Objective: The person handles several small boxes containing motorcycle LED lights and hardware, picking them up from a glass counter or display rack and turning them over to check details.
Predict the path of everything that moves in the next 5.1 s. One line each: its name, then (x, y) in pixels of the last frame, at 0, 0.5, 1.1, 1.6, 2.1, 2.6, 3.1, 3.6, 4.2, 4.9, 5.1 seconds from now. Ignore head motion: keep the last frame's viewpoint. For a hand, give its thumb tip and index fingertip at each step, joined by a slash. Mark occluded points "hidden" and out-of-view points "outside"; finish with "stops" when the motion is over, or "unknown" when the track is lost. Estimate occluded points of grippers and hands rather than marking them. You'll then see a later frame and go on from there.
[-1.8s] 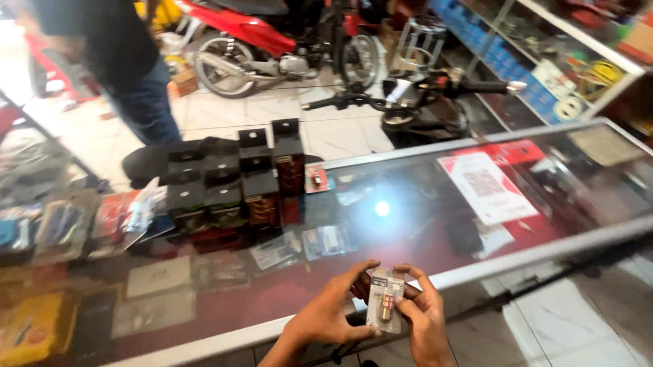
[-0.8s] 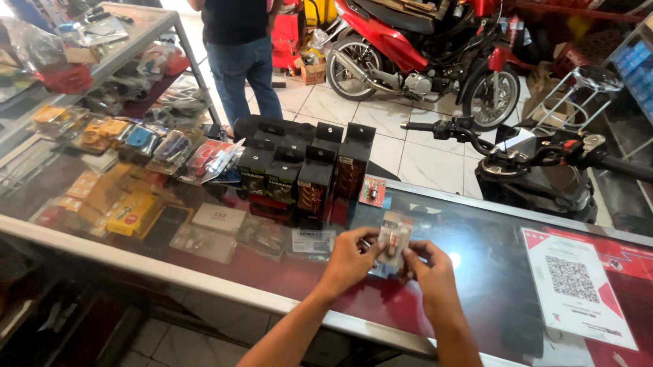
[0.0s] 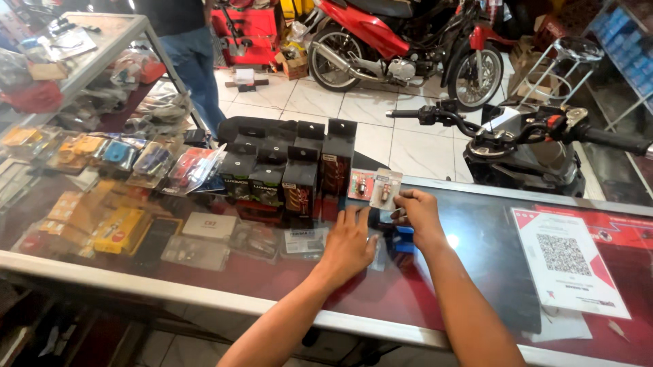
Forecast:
small clear blister pack with bulb: (385, 191) (380, 180) (371, 192) (371, 193) (369, 192) (372, 169) (372, 169) (372, 169) (372, 169) hidden hidden
left hand: (376, 239)/(366, 209) (378, 240)/(365, 207) (377, 236)/(371, 210) (379, 237)/(371, 213) (373, 240)/(370, 211) (382, 237)/(379, 211) (408, 253)/(406, 219) (461, 295)/(475, 260) outside outside outside
right hand: (396, 198)/(394, 196) (391, 188)/(389, 186) (382, 197)/(379, 195) (380, 199)/(380, 197) (382, 199)/(382, 197) (399, 208)/(400, 201) (424, 247)/(427, 234) (468, 303)/(480, 283) outside outside outside

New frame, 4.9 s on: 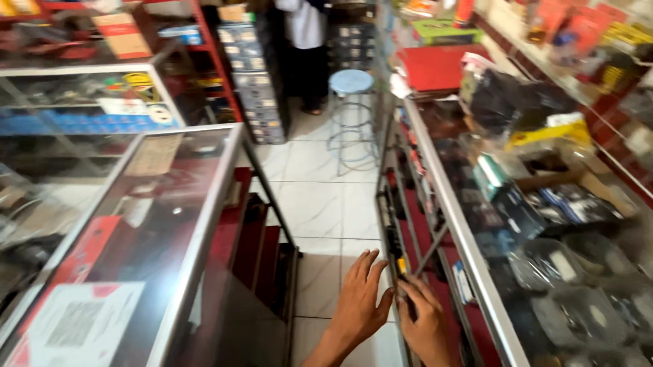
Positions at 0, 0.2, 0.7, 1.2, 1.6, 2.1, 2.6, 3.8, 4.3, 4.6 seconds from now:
left hand: (391, 292)/(385, 261) (415, 290)/(413, 257) (458, 301)/(472, 271) (520, 347)/(544, 328) outside outside outside outside outside outside
right hand: (400, 298)/(399, 278) (427, 297)/(429, 276) (473, 310)/(489, 291) outside outside outside outside outside outside outside

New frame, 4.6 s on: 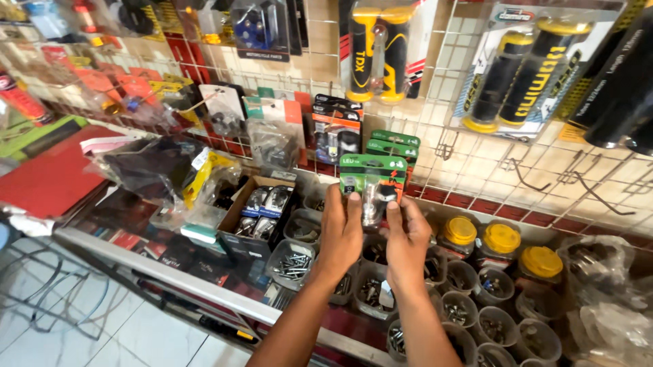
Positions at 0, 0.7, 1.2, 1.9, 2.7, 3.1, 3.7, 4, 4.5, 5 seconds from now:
green LED bulb blister pack: (371, 189) (306, 300) outside outside outside outside hidden hidden hidden hidden
left hand: (355, 194)/(352, 186) (282, 302)/(299, 293) outside outside outside outside unknown
right hand: (392, 202)/(386, 196) (324, 304)/(314, 302) (258, 364)/outside outside outside outside outside unknown

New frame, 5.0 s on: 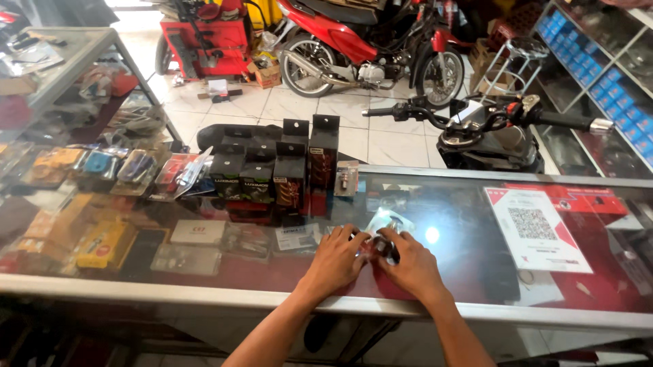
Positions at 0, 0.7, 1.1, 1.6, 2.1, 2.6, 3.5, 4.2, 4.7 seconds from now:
green LED bulb blister pack: (385, 234) (378, 192) (374, 187) (373, 187) (372, 188) (390, 171) stops
left hand: (365, 258)/(367, 238) (359, 256)/(359, 235) (370, 237)/(370, 206) (373, 239)/(367, 208) (373, 238)/(364, 209) (376, 237)/(368, 206) (434, 266)/(434, 228) outside/(560, 333) outside
right hand: (375, 260)/(381, 231) (380, 212)/(377, 186) (378, 210)/(373, 178) (377, 209)/(378, 179) (376, 209)/(376, 181) (390, 214)/(390, 192) (438, 277)/(449, 253) outside outside

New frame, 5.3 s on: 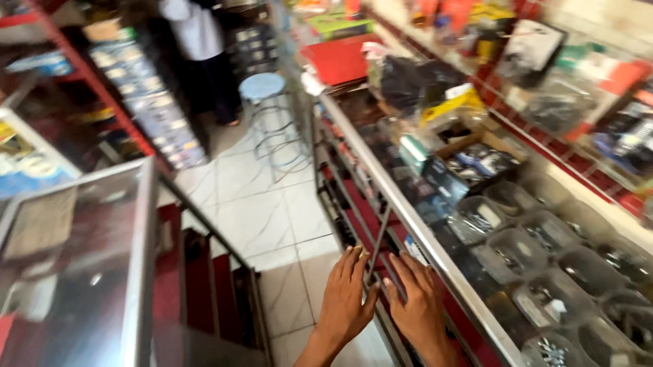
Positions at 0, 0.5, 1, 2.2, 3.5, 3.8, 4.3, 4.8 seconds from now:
green LED bulb blister pack: hidden outside outside outside outside outside (549, 262) (463, 281)
left hand: (377, 284)/(365, 254) (441, 302)/(443, 263) (541, 302)/(555, 258) outside outside outside (565, 230)/(567, 244) (471, 268)/(478, 270)
right hand: (387, 279)/(393, 254) (457, 304)/(474, 281) (556, 303)/(581, 282) outside outside outside (579, 281)/(574, 270) (498, 294)/(488, 282)

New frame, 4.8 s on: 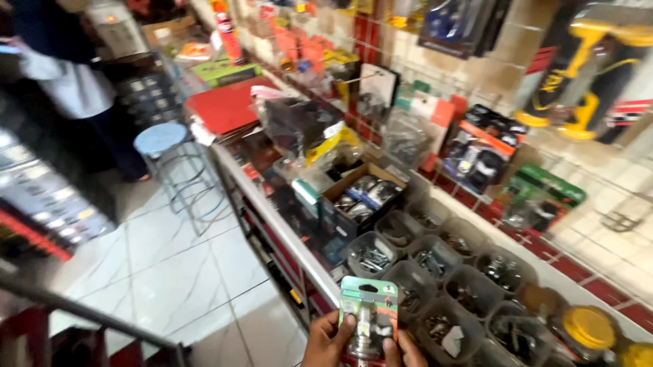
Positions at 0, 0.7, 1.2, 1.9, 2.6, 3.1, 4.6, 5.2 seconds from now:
green LED bulb blister pack: (368, 319) outside outside outside outside hidden hidden hidden
left hand: (354, 316)/(364, 315) outside outside outside unknown
right hand: (390, 333)/(383, 320) outside outside outside outside unknown

